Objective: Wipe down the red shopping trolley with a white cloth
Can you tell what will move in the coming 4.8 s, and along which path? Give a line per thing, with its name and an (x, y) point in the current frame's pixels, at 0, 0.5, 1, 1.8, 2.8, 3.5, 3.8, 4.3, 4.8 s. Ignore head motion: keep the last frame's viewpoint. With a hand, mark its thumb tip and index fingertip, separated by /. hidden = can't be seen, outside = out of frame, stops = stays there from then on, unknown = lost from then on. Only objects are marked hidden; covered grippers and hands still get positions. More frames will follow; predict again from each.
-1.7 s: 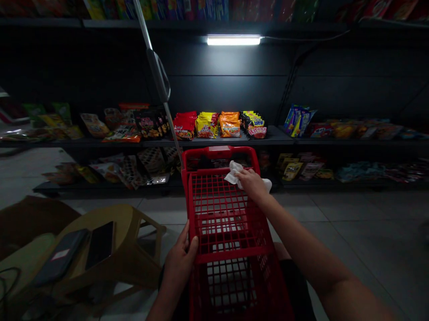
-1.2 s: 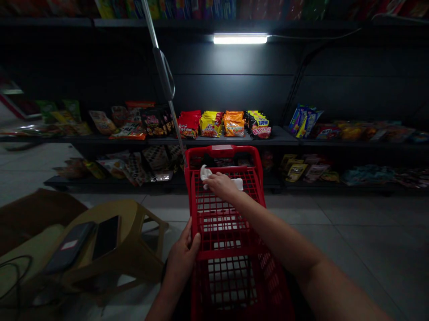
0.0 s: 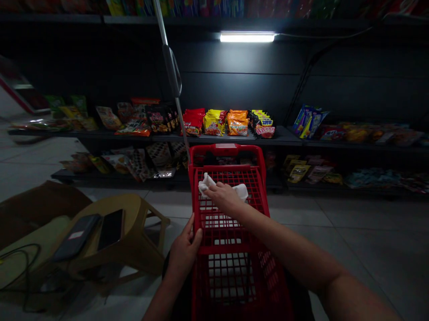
white cloth: (220, 189) (235, 187) (235, 189) (241, 188) (254, 195) (250, 201) (227, 205) (218, 213) (249, 236)
right hand: (213, 196)/(205, 191) (228, 191)/(223, 188) (224, 189)/(221, 186) (230, 191)/(227, 189) (247, 192)/(248, 188) (245, 194)/(241, 190) (216, 223)/(207, 211) (208, 224)/(201, 210) (244, 254)/(232, 248)

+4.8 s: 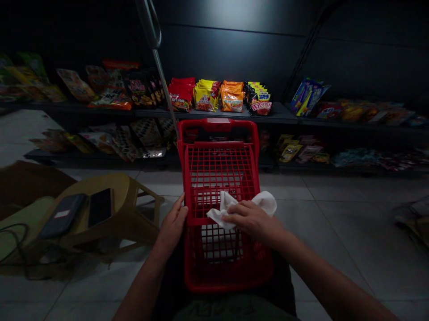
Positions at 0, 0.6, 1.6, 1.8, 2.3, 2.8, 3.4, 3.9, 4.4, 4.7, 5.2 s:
white cloth: (238, 209) (233, 209) (236, 179) (213, 190) (212, 191) (217, 195) (215, 194) (233, 187) (224, 198) (236, 191) (238, 194)
right hand: (233, 225)/(221, 220) (231, 226)/(219, 219) (227, 186)/(223, 179) (207, 203)/(200, 193) (200, 195)/(200, 191) (201, 203)/(202, 195) (213, 197)/(212, 194) (225, 183)/(219, 183) (216, 190)/(217, 191) (231, 186)/(230, 188) unknown

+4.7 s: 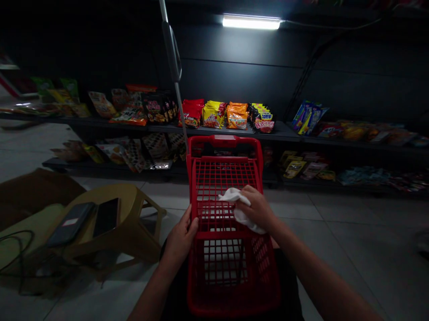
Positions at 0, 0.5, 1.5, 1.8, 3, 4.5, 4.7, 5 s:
white cloth: (241, 206) (243, 209) (247, 214) (250, 213) (270, 210) (214, 214) (211, 225) (212, 225)

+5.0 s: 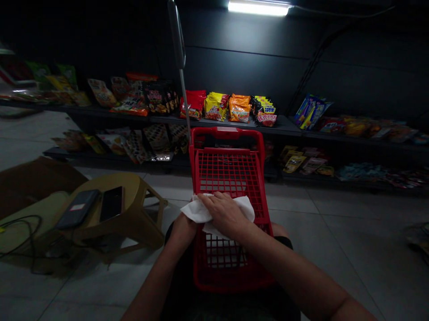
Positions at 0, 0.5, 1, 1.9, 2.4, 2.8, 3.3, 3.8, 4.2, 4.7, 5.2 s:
white cloth: (214, 211) (222, 214) (236, 212) (235, 218) (249, 215) (245, 218) (244, 216) (247, 216) (269, 200) (255, 214) (260, 215)
left hand: (201, 213)/(203, 206) (202, 212)/(197, 195) stops
right hand: (208, 210)/(198, 197) (218, 212)/(207, 199) (232, 197)/(226, 187) (231, 215)/(221, 197) (245, 202)/(238, 194) (237, 207)/(230, 196) (242, 212)/(235, 200) (249, 205)/(247, 201) (271, 184)/(264, 184) (256, 203)/(253, 202) (257, 202)/(255, 202)

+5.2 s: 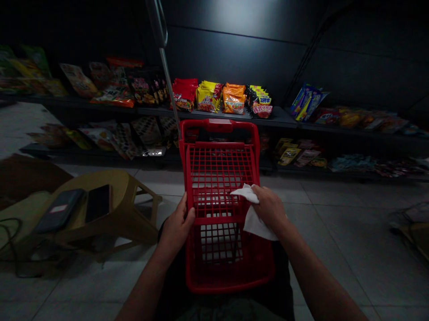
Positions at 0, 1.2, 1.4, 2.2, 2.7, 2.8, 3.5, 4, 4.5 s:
white cloth: (255, 211) (209, 219) (209, 222) (209, 214) (227, 201) (220, 203) (223, 205) (224, 204) (228, 205)
right hand: (252, 198)/(250, 197) (205, 217)/(199, 211) (204, 212)/(198, 205) (215, 231)/(201, 216) (245, 207)/(233, 197) (225, 221)/(214, 208) (226, 223)/(220, 216) (227, 219)/(225, 216) (221, 222)/(224, 218)

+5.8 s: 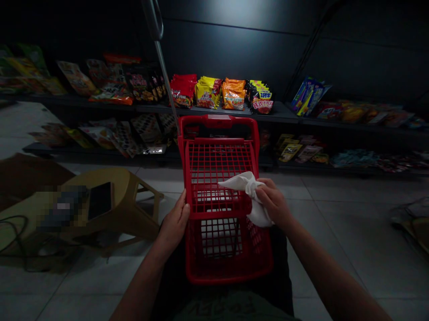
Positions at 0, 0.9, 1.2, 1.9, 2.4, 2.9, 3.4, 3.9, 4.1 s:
white cloth: (251, 194) (257, 204) (257, 198) (263, 201) (251, 198) (242, 196) (207, 199) (210, 202) (206, 198)
left hand: (189, 203)/(187, 188) (189, 203)/(187, 189) (189, 203)/(187, 189) (190, 203)/(187, 188) (189, 203)/(187, 189) (189, 204)/(187, 189) (188, 204)/(192, 195) stops
right hand: (254, 194)/(248, 199) (255, 205)/(253, 209) (253, 202)/(252, 203) (255, 202)/(254, 204) (241, 205)/(243, 206) (233, 201)/(234, 201) (199, 219)/(197, 211) (200, 214)/(200, 209) (199, 213)/(201, 211)

